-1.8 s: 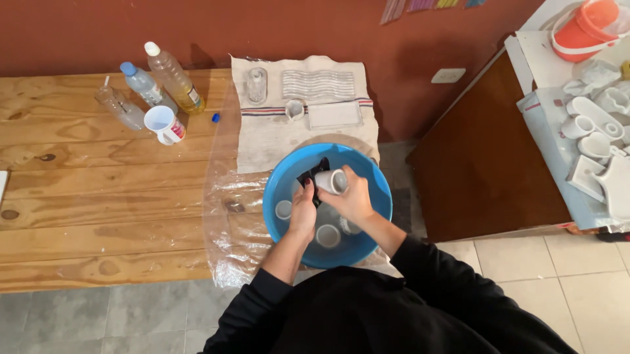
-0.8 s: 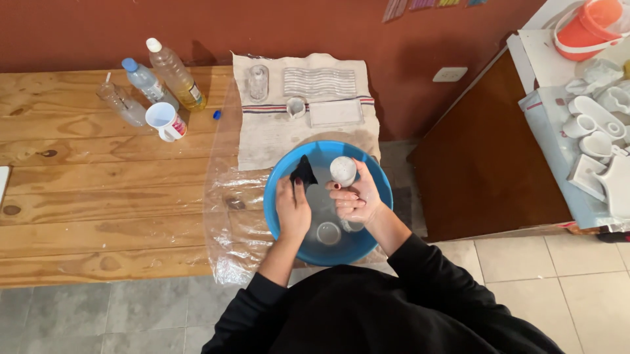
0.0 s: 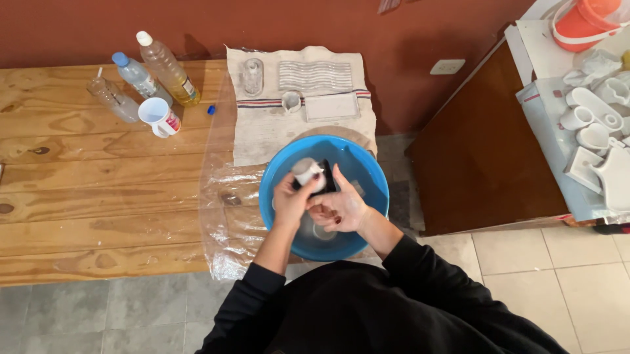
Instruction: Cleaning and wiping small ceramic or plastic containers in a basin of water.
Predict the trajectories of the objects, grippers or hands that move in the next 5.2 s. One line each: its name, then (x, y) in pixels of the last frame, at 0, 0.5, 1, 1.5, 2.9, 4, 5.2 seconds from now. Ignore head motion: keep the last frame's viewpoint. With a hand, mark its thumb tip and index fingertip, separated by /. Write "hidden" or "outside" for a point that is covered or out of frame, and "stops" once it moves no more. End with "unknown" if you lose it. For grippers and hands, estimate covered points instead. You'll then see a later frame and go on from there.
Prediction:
small white cylindrical cup: (308, 174) (288, 170) (296, 174) (312, 186) (310, 192) (312, 193) (315, 194)
left hand: (315, 178)/(312, 169) (279, 167)/(289, 164) (303, 176)/(298, 167) (325, 194)/(306, 174) (318, 198)/(303, 179) (322, 199)/(305, 180) (325, 202)/(309, 185)
right hand: (338, 164)/(313, 208) (330, 178)/(316, 178) (330, 182)/(325, 175) (329, 170)/(330, 163) (328, 187)/(316, 177) (329, 190)/(316, 176) (328, 186)/(325, 175)

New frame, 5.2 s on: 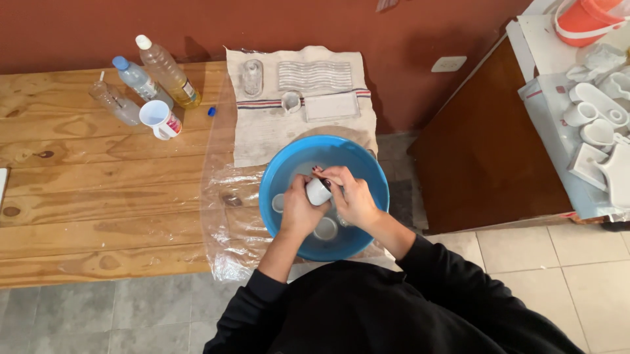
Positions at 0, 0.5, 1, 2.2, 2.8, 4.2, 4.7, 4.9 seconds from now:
small white cylindrical cup: (318, 191) (317, 190) (318, 189) (318, 191) (317, 189) (309, 184) stops
left hand: (328, 199)/(312, 182) (328, 195)/(313, 180) (330, 193)/(314, 179) (328, 198)/(312, 181) (329, 195)/(312, 180) (326, 188)/(302, 178) (322, 190)/(301, 180) (325, 190)/(297, 168)
right hand: (330, 183)/(328, 172) (332, 185)/(331, 177) (334, 186)/(333, 177) (334, 184)/(334, 178) (339, 184)/(340, 178) (334, 180)/(340, 177) (331, 178)/(335, 176) (344, 176)/(349, 171)

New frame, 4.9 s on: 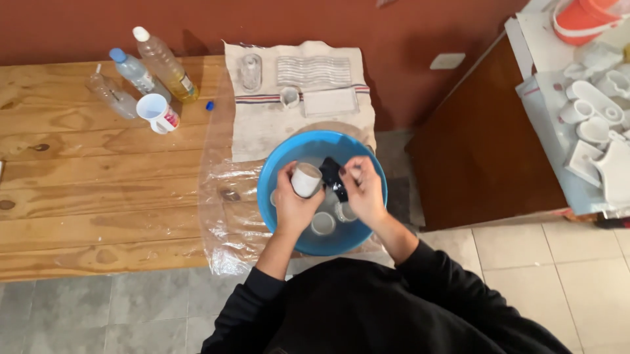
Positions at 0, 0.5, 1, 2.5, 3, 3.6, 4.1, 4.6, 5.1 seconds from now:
small white cylindrical cup: (306, 179) (315, 183) (312, 180) (315, 170) (305, 172) (311, 168) (316, 164) (323, 164) (313, 173)
black sandpaper square: (334, 178) (323, 170) (324, 168) (345, 201) (345, 204) (352, 206) (357, 193) (358, 196) (368, 183)
left hand: (324, 185)/(295, 164) (327, 192)/(310, 170) (325, 188)/(307, 167) (323, 181)/(316, 157) (313, 184)/(308, 162) (316, 181)/(311, 167) (325, 178)/(319, 150) (325, 173)/(325, 152) (322, 183)/(306, 164)
right hand: (343, 172)/(348, 168) (331, 169)/(333, 161) (333, 170)/(335, 163) (345, 186)/(331, 154) (340, 194)/(317, 171) (353, 190)/(348, 170) (366, 180)/(363, 164) (366, 182)/(361, 167) (373, 176)/(385, 157)

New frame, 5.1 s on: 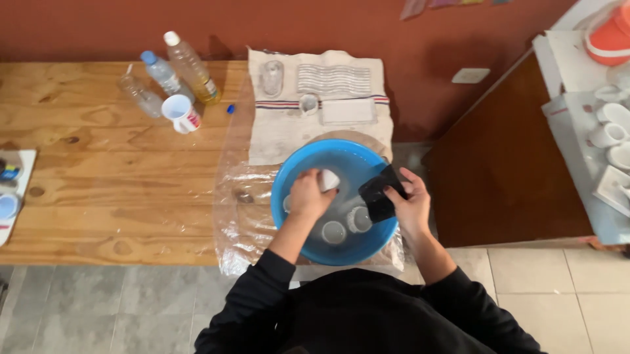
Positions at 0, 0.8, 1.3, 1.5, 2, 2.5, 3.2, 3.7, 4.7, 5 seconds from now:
small white cylindrical cup: (328, 181) (354, 196) (347, 192) (360, 195) (360, 187) (343, 166) (278, 134) (286, 138) (290, 141) (290, 142)
black sandpaper square: (382, 194) (367, 191) (338, 175) (338, 185) (306, 155) (265, 139) (265, 135) (273, 134) (277, 135) (279, 136)
left hand: (336, 191)/(321, 171) (354, 198)/(352, 189) (357, 200)/(342, 183) (363, 212)/(340, 183) (302, 167)/(303, 151) (280, 156)/(270, 140) (276, 153)/(266, 128) (284, 157)/(274, 126) (289, 157)/(278, 128) (290, 159)/(280, 129)
right hand: (387, 187)/(400, 170) (379, 189)/(380, 176) (353, 198)/(353, 186) (357, 193)/(358, 186) (363, 189)/(362, 179) (349, 177)/(345, 151) (281, 142)/(273, 125) (286, 145)/(290, 132) (296, 148)/(288, 136) (295, 149)/(287, 136)

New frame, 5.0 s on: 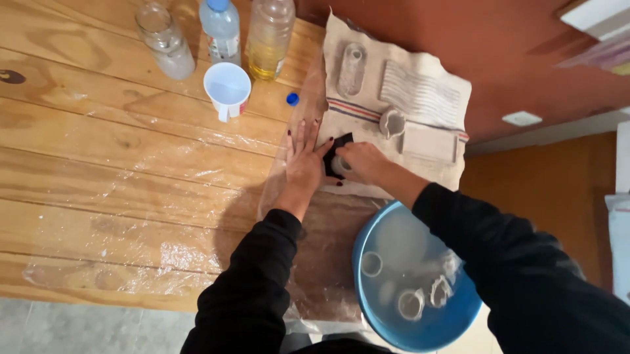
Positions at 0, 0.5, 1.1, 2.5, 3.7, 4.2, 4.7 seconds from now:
small white cylindrical cup: (342, 163) (341, 164) (345, 159) (428, 234) (407, 215) (396, 218) (400, 215)
black sandpaper square: (337, 156) (338, 159) (340, 163) (352, 151) stops
left hand: (338, 186)/(332, 139) (339, 187)/(335, 140) (341, 188)/(335, 141) (387, 208)/(386, 204) (382, 193)/(383, 195) (384, 188)/(382, 197) (382, 191)/(374, 194)
right hand: (347, 174)/(340, 153) (345, 172)/(340, 152) (350, 171)/(344, 153) (411, 238)/(422, 215) (412, 223)/(418, 209) (405, 221)/(407, 210) (402, 224)/(406, 220)

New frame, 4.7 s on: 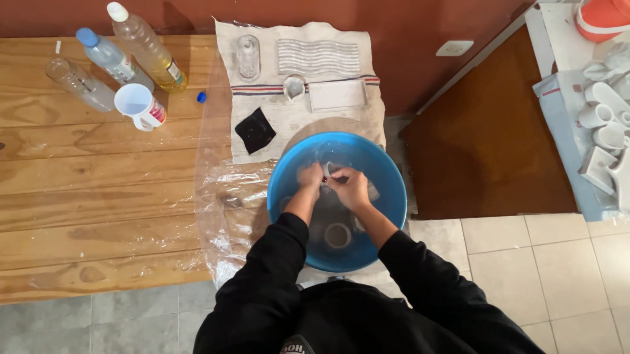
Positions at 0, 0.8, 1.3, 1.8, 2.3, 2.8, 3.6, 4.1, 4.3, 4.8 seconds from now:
small white cylindrical cup: (330, 173) (341, 171) (345, 176) (352, 175) (332, 178) (274, 85) (284, 65) stops
black sandpaper square: (255, 131) (255, 131) (255, 131) (255, 131) (255, 131) (255, 131) (275, 120) (384, 148) (414, 151) (399, 158)
small white cylindrical cup: (286, 205) (286, 205) (286, 205) (286, 205) (286, 205) (286, 205) (286, 205) (286, 205) (286, 205) (310, 194)
left hand: (319, 159)/(319, 165) (354, 177)/(340, 151) (343, 175)/(344, 154) (333, 184)/(329, 171) (316, 187)/(327, 186) (325, 229)/(327, 226) (320, 221)/(325, 214) (308, 174)/(309, 165) (320, 171)/(322, 157) (306, 172)/(308, 167)
right hand: (327, 180)/(333, 175) (358, 169)/(336, 184) (358, 172)/(342, 170) (351, 185)/(367, 170) (336, 188)/(330, 163) (274, 97)/(271, 75) (290, 120)/(293, 113) (393, 152)/(395, 147) (420, 158)/(423, 149) (405, 160)/(402, 151)

